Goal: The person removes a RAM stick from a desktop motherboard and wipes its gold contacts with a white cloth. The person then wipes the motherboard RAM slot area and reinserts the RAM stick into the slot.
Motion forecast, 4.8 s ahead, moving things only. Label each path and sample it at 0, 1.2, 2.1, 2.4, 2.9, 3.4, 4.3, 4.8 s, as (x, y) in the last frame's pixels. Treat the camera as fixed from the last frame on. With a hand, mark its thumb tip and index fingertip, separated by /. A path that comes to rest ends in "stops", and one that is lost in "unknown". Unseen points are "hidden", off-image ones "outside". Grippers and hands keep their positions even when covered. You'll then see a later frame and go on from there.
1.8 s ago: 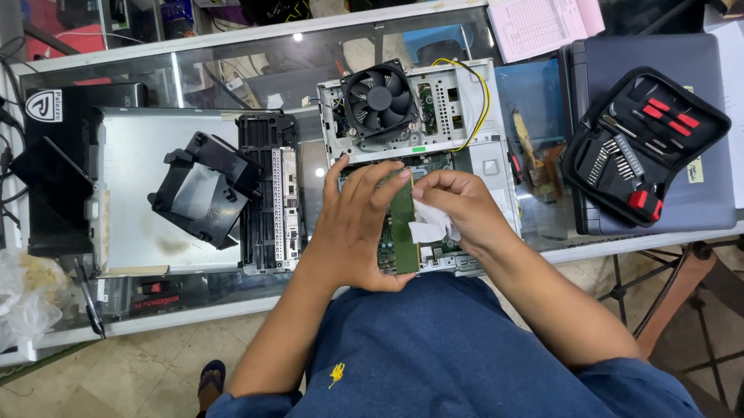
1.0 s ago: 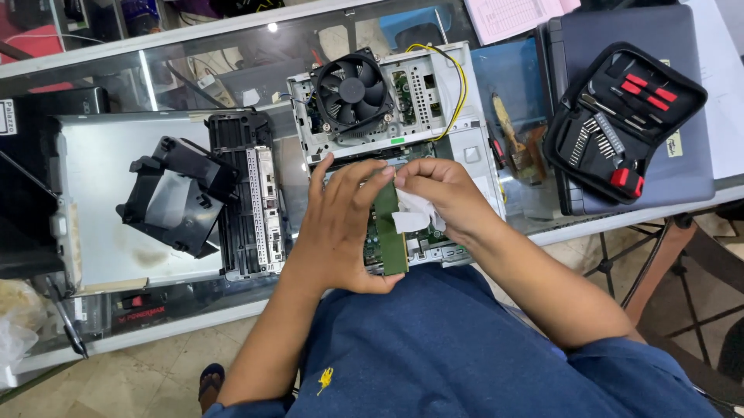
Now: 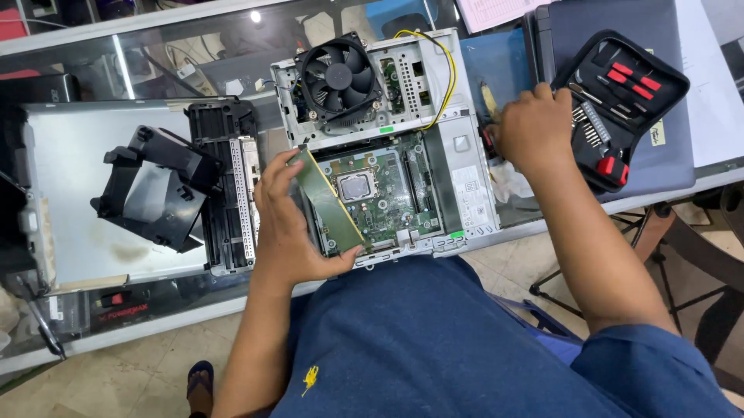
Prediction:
green RAM stick: (329, 202) (341, 217) (353, 209) (351, 208) (355, 204) (349, 203) (358, 199) (365, 197)
small wooden-handled brush: (494, 114) (402, 204) (404, 192) (403, 208) (407, 217) (419, 202) (416, 203) (423, 202)
left hand: (362, 249)/(303, 167) (369, 268)/(321, 177) (380, 263)/(338, 167) (378, 264)/(335, 167) (382, 257)/(340, 164) (381, 249)/(333, 162) (387, 248)/(344, 161) (392, 244)/(350, 161)
right hand: (498, 127)/(514, 121) (417, 206)/(412, 198) (417, 198)/(420, 191) (416, 213)/(417, 206) (424, 222)/(418, 212) (422, 197)/(415, 190) stops

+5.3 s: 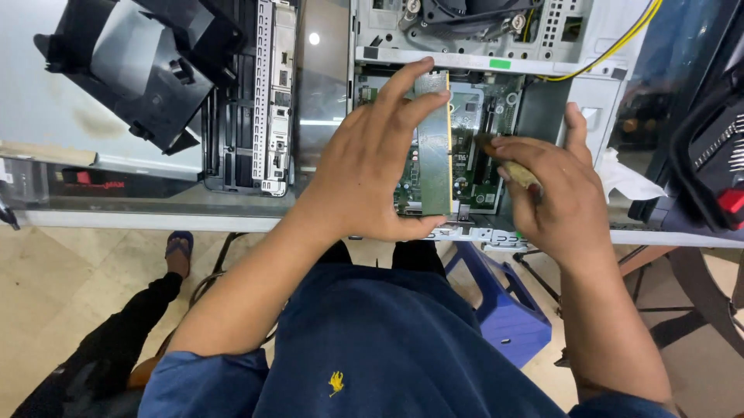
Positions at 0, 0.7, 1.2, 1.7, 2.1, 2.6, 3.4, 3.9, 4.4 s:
green RAM stick: (434, 144) (441, 182) (446, 165) (451, 164) (445, 163) (443, 157) (446, 162) (442, 150) (439, 156)
small wooden-handled brush: (511, 168) (513, 165) (534, 151) (538, 145) (523, 167) (536, 159) (536, 157) (541, 147) (545, 139)
left hand: (447, 219)/(445, 96) (448, 242)/(452, 119) (450, 230)/(456, 106) (451, 233)/(461, 108) (446, 230)/(455, 106) (445, 224)/(455, 104) (448, 226)/(458, 104) (448, 218)/(455, 101) (441, 220)/(445, 96)
right hand: (513, 168)/(501, 156) (509, 163)/(508, 152) (514, 161)/(513, 150) (515, 160)/(516, 151) (507, 168)/(507, 157) (509, 163)/(521, 146) (504, 170)/(519, 149) (504, 162)/(518, 144) (508, 155)/(516, 138)

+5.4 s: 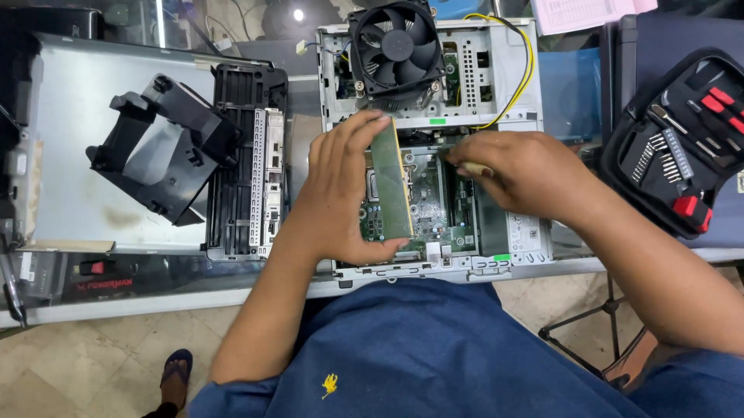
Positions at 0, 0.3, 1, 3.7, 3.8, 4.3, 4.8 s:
green RAM stick: (391, 179) (390, 178) (389, 189) (440, 192) (438, 186) (389, 180) (403, 184)
small wooden-handled brush: (470, 167) (448, 185) (444, 189) hidden hidden (479, 176) (477, 185)
left hand: (411, 241)/(386, 125) (410, 240)/(385, 125) (398, 254)/(399, 130) (431, 258)/(465, 156) (438, 252)/(460, 153) (406, 246)/(396, 144) (412, 247)/(416, 161)
right hand: (473, 175)/(451, 159) (466, 170)/(426, 165) (458, 196)/(432, 184) (726, 154)/(708, 91) (686, 194)/(659, 127) (458, 191)/(462, 173) (450, 199)/(463, 190)

